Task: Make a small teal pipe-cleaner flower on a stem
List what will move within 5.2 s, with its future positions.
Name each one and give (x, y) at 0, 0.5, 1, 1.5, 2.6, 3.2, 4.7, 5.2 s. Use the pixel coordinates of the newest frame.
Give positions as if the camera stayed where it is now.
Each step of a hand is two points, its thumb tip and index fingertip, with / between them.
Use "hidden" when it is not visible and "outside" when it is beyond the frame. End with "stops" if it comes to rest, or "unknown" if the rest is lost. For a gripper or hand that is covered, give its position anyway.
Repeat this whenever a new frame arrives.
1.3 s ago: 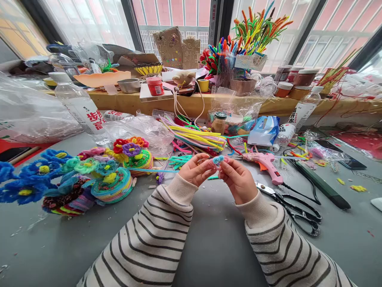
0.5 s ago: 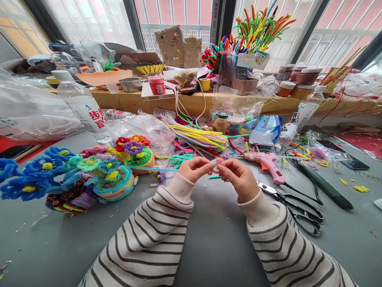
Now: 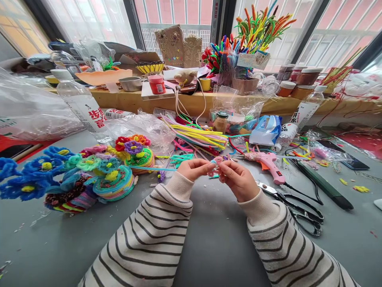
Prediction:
pink and blue pipe-cleaner flower ring: (217, 163) (216, 163) (218, 163) (210, 167) (216, 166) (213, 170) (205, 184) (206, 179)
left hand: (216, 165)/(214, 170) (213, 161)/(214, 165) (212, 158)/(216, 165) (209, 161)/(215, 160) (230, 186)/(235, 172) (233, 194)/(235, 171) (218, 205)/(226, 220) (212, 196)/(221, 204)
right hand: (222, 166)/(219, 170) (223, 164)/(220, 167) (222, 164)/(221, 169) (223, 163)/(222, 164) (218, 172)/(216, 167) (215, 177)/(213, 165) (209, 185)/(207, 183) (210, 181)/(210, 182)

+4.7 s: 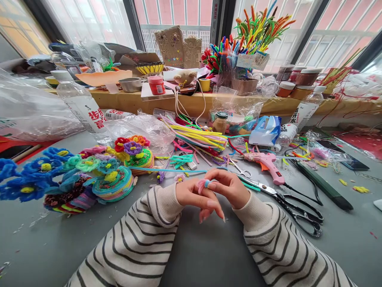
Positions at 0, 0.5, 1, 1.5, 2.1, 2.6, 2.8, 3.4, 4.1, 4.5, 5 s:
pink and blue pipe-cleaner flower ring: (204, 185) (205, 180) (206, 184) (205, 186) (205, 176) (206, 182) (206, 181) (214, 170) (211, 165) (213, 169) (212, 169)
left hand: (217, 205)/(225, 221) (211, 196)/(220, 205) (210, 193)/(230, 215) (213, 197)/(225, 213) (214, 190)/(219, 198) (210, 190)/(229, 207) (210, 189)/(228, 207) (212, 173)/(209, 171) (203, 173)/(211, 166) (208, 176)/(214, 170) (210, 176)/(214, 173)
right hand: (208, 185)/(206, 184) (209, 182)/(209, 182) (210, 183)/(206, 185) (209, 184)/(210, 184) (210, 175)/(209, 177) (208, 183)/(205, 185) (209, 183)/(205, 184) (216, 168)/(216, 174) (217, 170)/(214, 167) (215, 177)/(211, 168) (214, 179)/(210, 168)

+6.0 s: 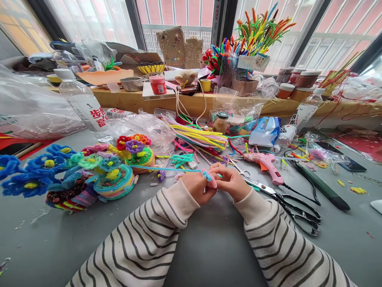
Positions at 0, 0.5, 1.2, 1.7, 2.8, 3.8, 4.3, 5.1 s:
pink and blue pipe-cleaner flower ring: (209, 178) (195, 168) (185, 156) (185, 161) (176, 167) (167, 155) (175, 154) (154, 149)
light blue pipe cleaner: (168, 169) (168, 169) (199, 161) (218, 161) (225, 192) (224, 151) (219, 156) (220, 127)
left hand: (215, 187)/(219, 183) (199, 170)/(191, 171) (196, 164)/(192, 165) (205, 166)/(205, 163) (180, 186)/(174, 197) (190, 153)/(188, 151) (195, 158)/(194, 159) (176, 144)/(178, 142)
right hand: (210, 184)/(206, 177) (215, 172)/(213, 168) (215, 177)/(216, 176) (236, 156)/(234, 157) (251, 148)/(247, 157) (246, 153)/(248, 153) (243, 153)/(237, 155) (222, 181)/(219, 178)

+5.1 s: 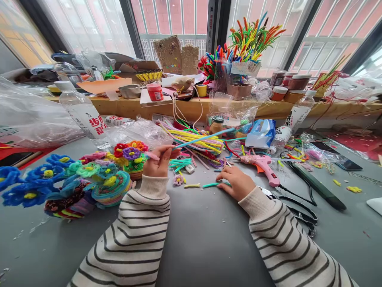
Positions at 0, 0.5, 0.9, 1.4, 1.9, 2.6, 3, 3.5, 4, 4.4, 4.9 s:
pink and blue pipe-cleaner flower ring: (151, 155) (177, 162) (180, 161) (184, 160) (190, 155) (180, 154) (178, 154) (184, 156) (184, 157) (180, 158) (185, 158)
light blue pipe cleaner: (203, 138) (208, 168) (206, 176) stops
bunch of short bent teal pipe cleaners: (180, 163) (180, 163) (188, 164) (204, 166) (205, 164) (203, 165) (204, 164) (209, 161) (206, 162) stops
long teal pipe cleaner stem: (218, 184) (219, 181) (226, 174) (211, 188) stops
left hand: (172, 150)/(174, 148) (183, 168)/(184, 164) unknown
right hand: (219, 185)/(217, 182) (218, 183)/(214, 179) (218, 174)/(214, 174) (214, 171)/(213, 163) (211, 160)/(207, 160) (213, 161)/(208, 159) (215, 160)/(213, 166) (223, 154)/(220, 157) (223, 154)/(219, 157) (210, 163)/(206, 166) (209, 164)/(206, 162)

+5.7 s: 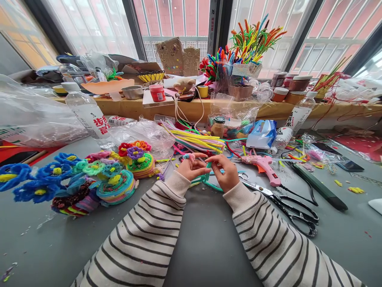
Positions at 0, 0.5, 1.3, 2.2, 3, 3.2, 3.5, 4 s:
bunch of short bent teal pipe cleaners: (204, 174) (210, 166) (202, 172) (205, 170) (206, 174) (204, 173) stops
left hand: (211, 171)/(206, 157) (203, 175)/(203, 162) (204, 165)/(201, 164) (212, 173)/(209, 169) (211, 173)/(211, 172) stops
right hand: (213, 163)/(206, 162) (223, 159)/(217, 153) (205, 167)/(204, 160) (210, 164)/(208, 161) (211, 166)/(202, 161) (211, 166)/(204, 156) (210, 166)/(202, 160) (209, 166)/(202, 160)

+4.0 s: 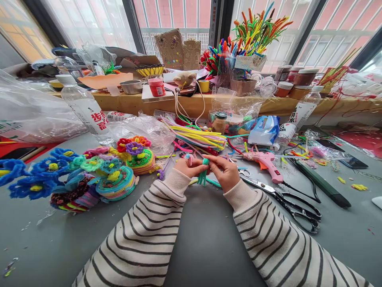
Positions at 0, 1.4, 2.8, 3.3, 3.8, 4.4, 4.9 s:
pink and blue pipe-cleaner flower ring: (189, 158) (186, 155) (145, 147) (147, 147) (150, 147) (151, 147) (168, 149)
bunch of short bent teal pipe cleaners: (204, 170) (204, 162) (162, 142) (165, 141) (167, 142) (170, 142) (186, 147)
long teal pipe cleaner stem: (214, 183) (212, 171) (188, 142) (190, 144) (193, 145) (194, 146) (206, 155)
left hand: (210, 168)/(210, 169) (213, 170)/(207, 163) (171, 139)/(164, 139) (175, 140)/(167, 139) (178, 141)/(170, 139) (179, 141)/(172, 140) (194, 150)/(188, 147)
right hand: (210, 163)/(202, 156) (214, 172)/(214, 169) (220, 164)/(218, 167) (218, 164)/(216, 167) (222, 171)/(224, 172) (294, 146)/(291, 141) (216, 164)/(213, 153)

